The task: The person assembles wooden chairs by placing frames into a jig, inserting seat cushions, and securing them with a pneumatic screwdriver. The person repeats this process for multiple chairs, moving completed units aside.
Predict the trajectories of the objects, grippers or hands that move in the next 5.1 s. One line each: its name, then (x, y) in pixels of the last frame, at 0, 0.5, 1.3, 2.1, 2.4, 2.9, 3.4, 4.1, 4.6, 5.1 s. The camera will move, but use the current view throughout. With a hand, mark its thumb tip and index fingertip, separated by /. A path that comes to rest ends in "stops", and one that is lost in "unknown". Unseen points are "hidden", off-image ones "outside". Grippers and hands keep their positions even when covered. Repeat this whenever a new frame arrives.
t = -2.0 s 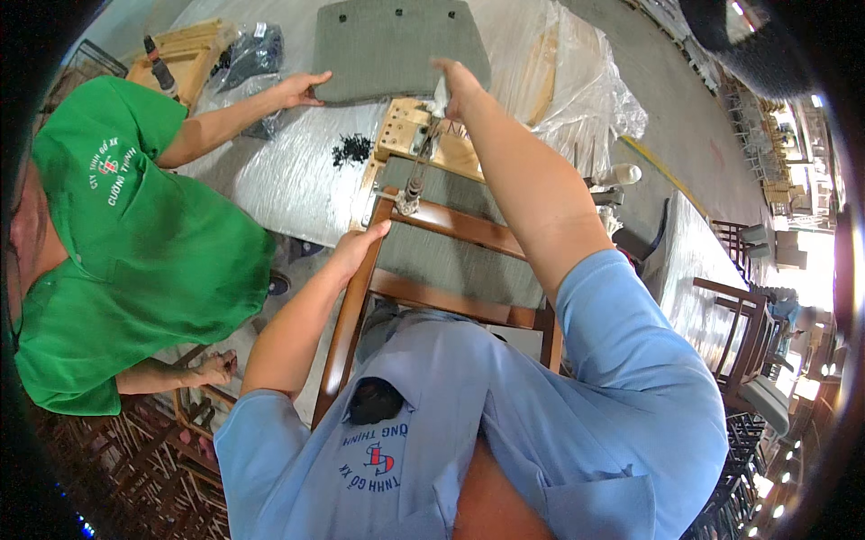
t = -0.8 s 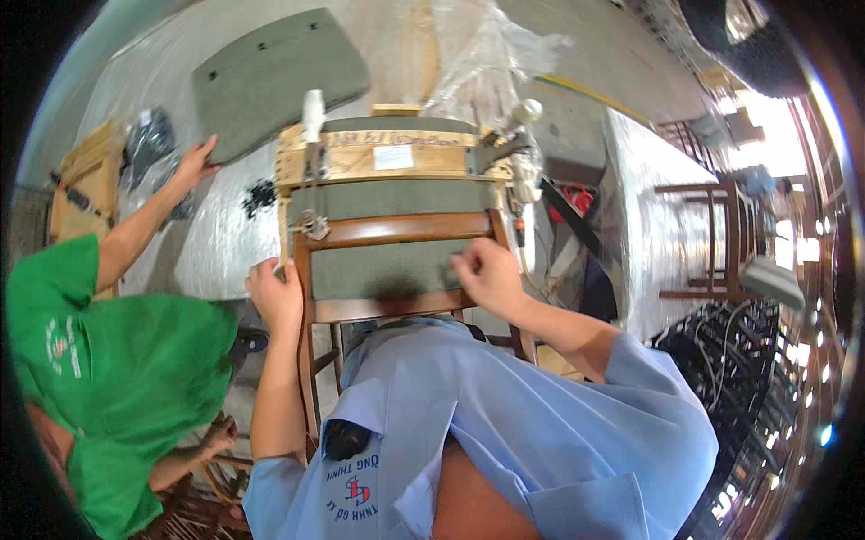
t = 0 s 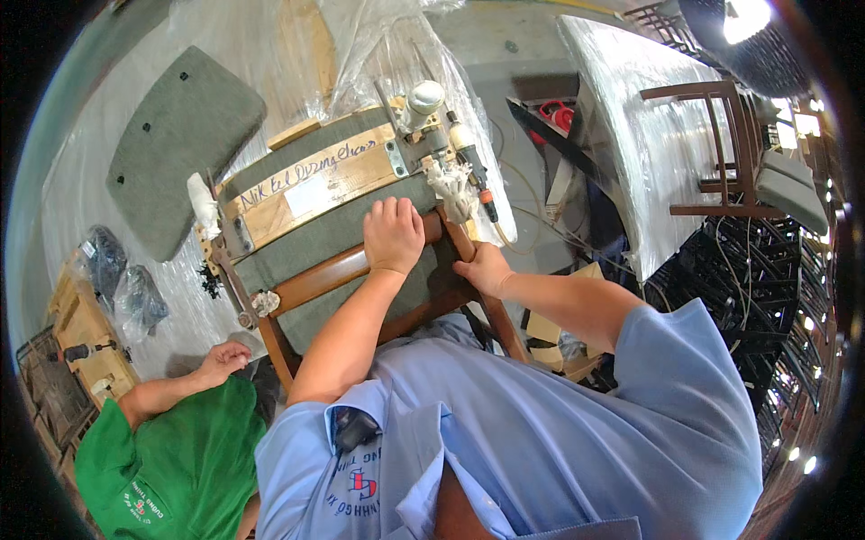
wooden chair with green padded backrest: (368, 290) (376, 273) (381, 271) (361, 278) (375, 269) (368, 269) (363, 275) (361, 281) (361, 283) (374, 286)
toggle clamp with white-wrapped handle: (430, 124) (423, 114) (389, 135) (404, 136) stops
small black screws: hidden hidden hidden hidden hidden (223, 292) (214, 307) (222, 294) (224, 340) (282, 327)
left hand: (412, 208)/(406, 210) (445, 93)/(388, 57) (389, 59)/(380, 67) (181, 304)/(178, 304) (224, 278)/(216, 285) (215, 286)/(214, 285) (197, 310)/(206, 295) (217, 287)/(222, 289) (208, 334)/(218, 330) (278, 317)/(282, 307)
right hand: (454, 263)/(465, 256) (453, 257)/(466, 253) (448, 258)/(464, 260) (459, 247)/(467, 245) (469, 240)/(473, 237) (465, 240)/(470, 239) (464, 242)/(471, 244) (459, 239)/(470, 238) (447, 238)/(452, 229) (440, 241)/(443, 234)

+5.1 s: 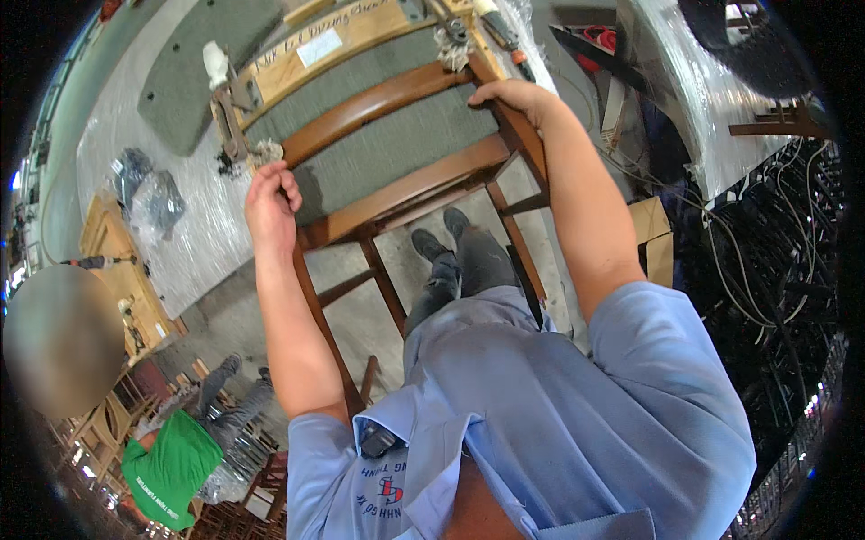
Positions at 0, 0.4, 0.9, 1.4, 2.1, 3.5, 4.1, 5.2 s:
pneumatic screwdriver with long bit: (496, 24) (496, 24) (496, 24) (496, 24) (496, 24) (579, 385) (530, 304) (497, 283)
small black screws: (283, 189) (292, 186) (313, 200) (317, 207) (347, 187) (405, 168) (363, 164) (352, 165)
left hand: (279, 177)/(285, 166) (299, 177)/(311, 172) (320, 193)/(327, 188) (321, 199)/(328, 195) (357, 177)/(366, 169) (405, 152)/(418, 152) (360, 147)/(368, 150) (346, 151)/(349, 148)
right hand: (470, 102)/(475, 105) (470, 95)/(475, 98) (472, 102)/(483, 111) (474, 106)/(491, 116) (468, 105)/(489, 112) (572, 404)/(565, 363) (528, 313)/(519, 303) (501, 291)/(492, 297)

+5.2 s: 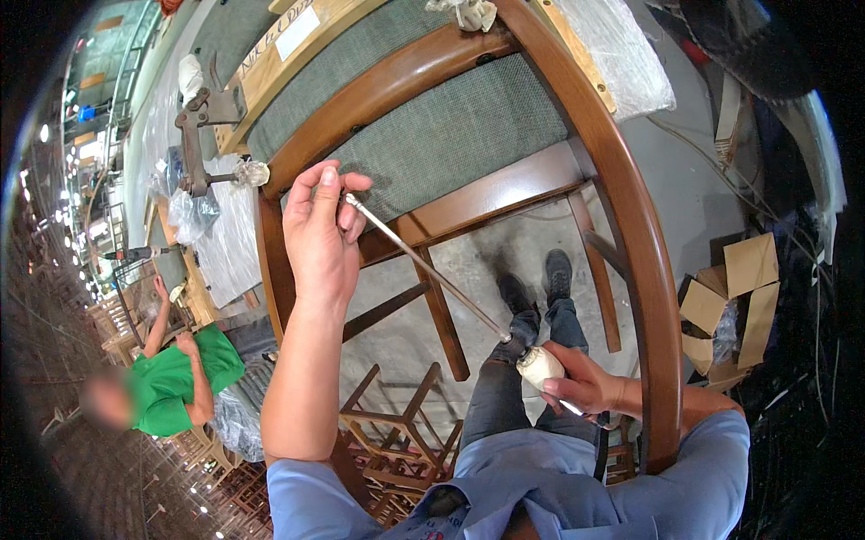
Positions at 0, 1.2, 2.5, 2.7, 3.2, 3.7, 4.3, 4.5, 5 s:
pneumatic screwdriver with long bit: (542, 370) (559, 350) (563, 333) (560, 329) (564, 325) (532, 396) (518, 403) (497, 373) (484, 363)
small black screws: (338, 189) (354, 191) (375, 210) (384, 201) (395, 197) (375, 180) (381, 182) (377, 165) (372, 184)
left hand: (325, 172)/(334, 165) (338, 178)/(353, 172) (370, 191)/(378, 202) (377, 187)/(392, 187) (390, 193)/(400, 185) (367, 170)/(385, 177) (379, 168)/(393, 176) (376, 169)/(379, 172) (381, 174)/(377, 175)
right hand: (545, 380)/(538, 376) (573, 368)/(548, 342) (575, 350)/(559, 351) (570, 358)/(551, 313) (571, 352)/(553, 312) (525, 418)/(518, 394) (542, 407)/(505, 420) (500, 390)/(485, 389) (478, 383)/(463, 367)

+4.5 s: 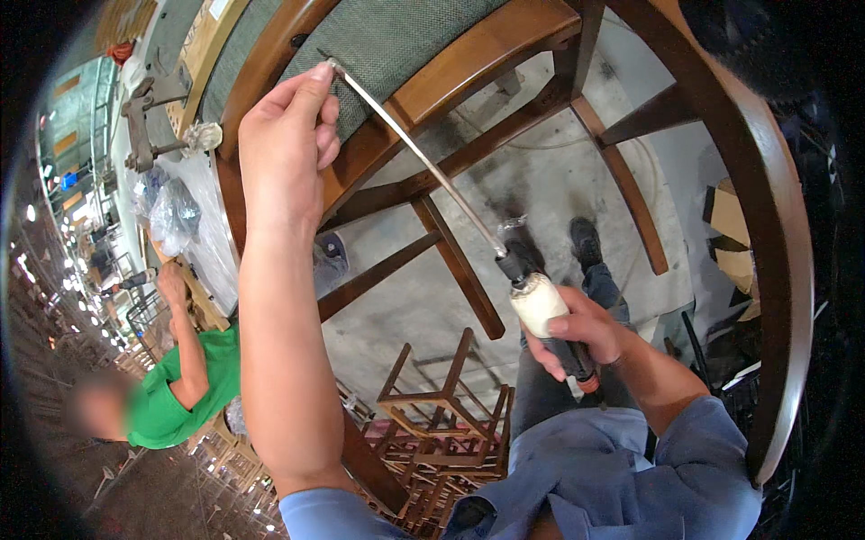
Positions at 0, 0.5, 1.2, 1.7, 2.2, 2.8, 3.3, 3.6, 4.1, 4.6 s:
pneumatic screwdriver with long bit: (539, 305) (520, 290) (514, 285) (497, 281) (492, 275) (490, 273) (507, 300) (517, 293) (533, 304) (452, 350)
small black screws: (328, 67) (328, 92) (325, 95) (323, 95) (277, 102) (274, 93) (270, 88) (273, 86) hidden hidden
left hand: (326, 69)/(335, 78) (335, 75)/(333, 83) (332, 78)/(332, 86) (327, 80)/(329, 88) (270, 91)/(276, 74) (268, 79)/(279, 87) (253, 81)/(274, 80) (257, 77)/(278, 79) (313, 42)/(284, 43) (411, 67)/(391, 37)
right hand: (549, 324)/(527, 330) (518, 317)/(494, 303) (514, 308)/(493, 301) (490, 305)/(474, 297) (482, 297)/(474, 293) (480, 299)/(474, 289) (507, 329)/(492, 308) (521, 322)/(500, 306) (541, 327)/(519, 316) (431, 343)/(426, 328)

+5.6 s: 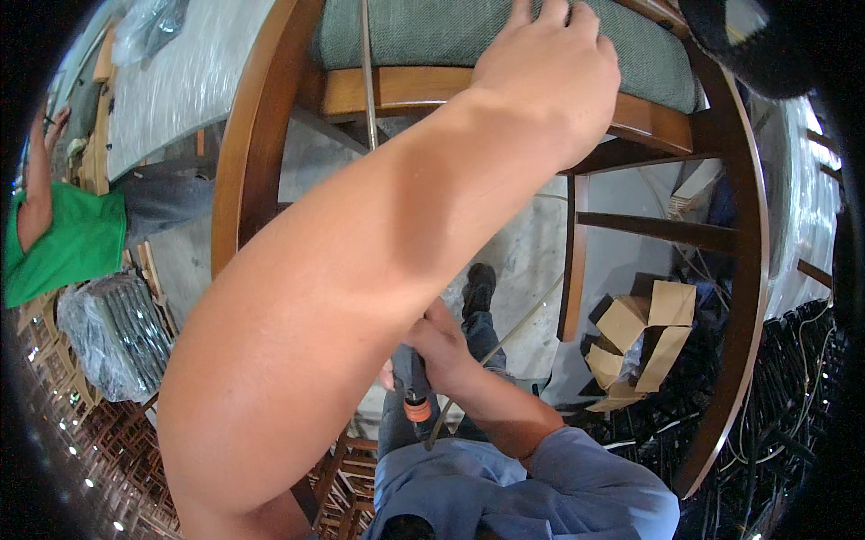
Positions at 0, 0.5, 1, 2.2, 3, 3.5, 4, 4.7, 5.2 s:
pneumatic screwdriver with long bit: (408, 354) (392, 362) (394, 354) hidden (678, 16) stops
left hand: (631, 88)/(633, 36) (581, 93)/(589, 35) (579, 100)/(590, 38) (562, 106)/(576, 41) (577, 142)/(575, 72) (556, 3)/outside unknown
right hand: (385, 320)/(375, 312) (363, 302)/(351, 297) (367, 298)/(357, 294) (598, 404)/(605, 393) (669, 20)/(676, 33) unknown

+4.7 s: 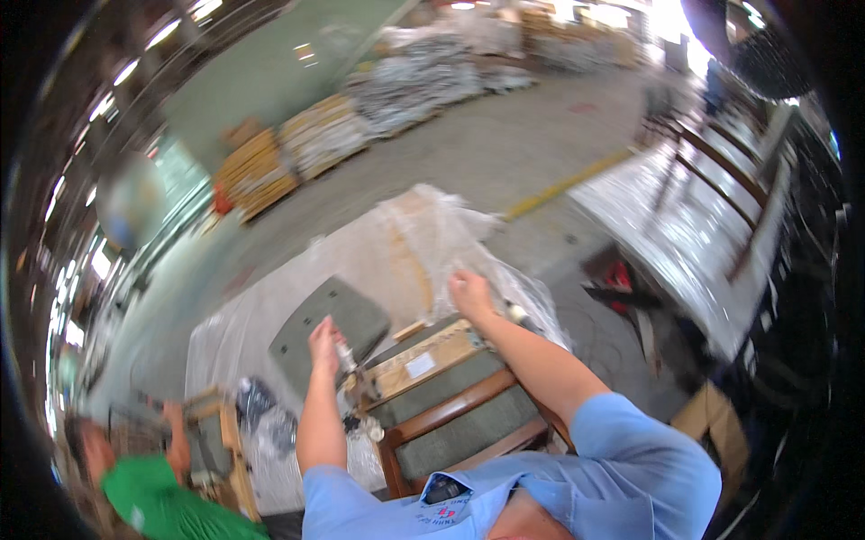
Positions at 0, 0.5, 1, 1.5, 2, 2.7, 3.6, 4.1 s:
wooden chair with green padded backrest: (459, 429) (459, 429) (459, 428) (458, 425) (498, 496) (596, 526) (805, 316) (705, 196)
left hand: (326, 316)/(333, 326) (359, 446)/(363, 450) (406, 460)/(401, 457) (395, 453)/(392, 450) (427, 534)/(419, 535) (522, 523)/(513, 517) (679, 430)/(656, 412) (652, 237)/(628, 221)
right hand: (451, 278)/(452, 279) (475, 278)/(470, 287) (532, 380)/(534, 375) (520, 383)/(518, 369) (575, 469)/(587, 453) outside/(666, 538) unknown

